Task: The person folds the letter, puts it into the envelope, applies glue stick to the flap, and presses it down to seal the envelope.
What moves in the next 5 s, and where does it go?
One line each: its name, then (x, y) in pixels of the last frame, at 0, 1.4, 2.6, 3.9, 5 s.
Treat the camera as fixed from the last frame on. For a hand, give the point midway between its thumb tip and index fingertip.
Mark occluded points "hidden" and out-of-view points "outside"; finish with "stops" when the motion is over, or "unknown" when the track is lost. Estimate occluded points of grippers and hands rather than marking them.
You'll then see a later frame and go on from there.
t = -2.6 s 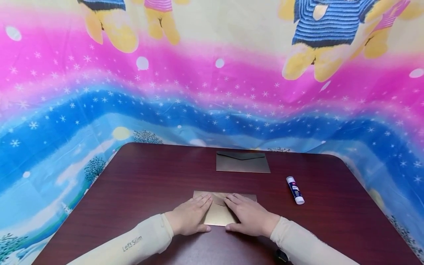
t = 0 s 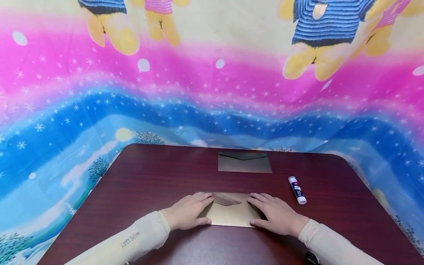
gold envelope: (227, 209) (226, 208) (225, 183) (196, 163) (192, 159)
left hand: (214, 210) (201, 203) (197, 194) (171, 166) (166, 162)
right hand: (251, 210) (258, 205) (256, 188) (224, 170) (217, 164)

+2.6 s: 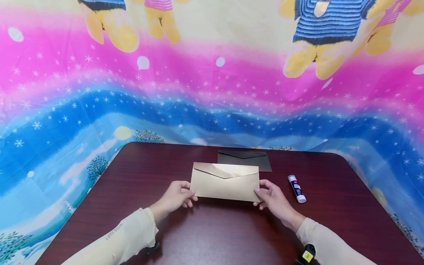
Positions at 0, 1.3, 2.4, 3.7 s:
gold envelope: (225, 182) (196, 161) (191, 158) (193, 157)
left hand: (197, 193) (170, 164) (166, 161) (171, 158)
right hand: (256, 187) (224, 169) (217, 163) (220, 168)

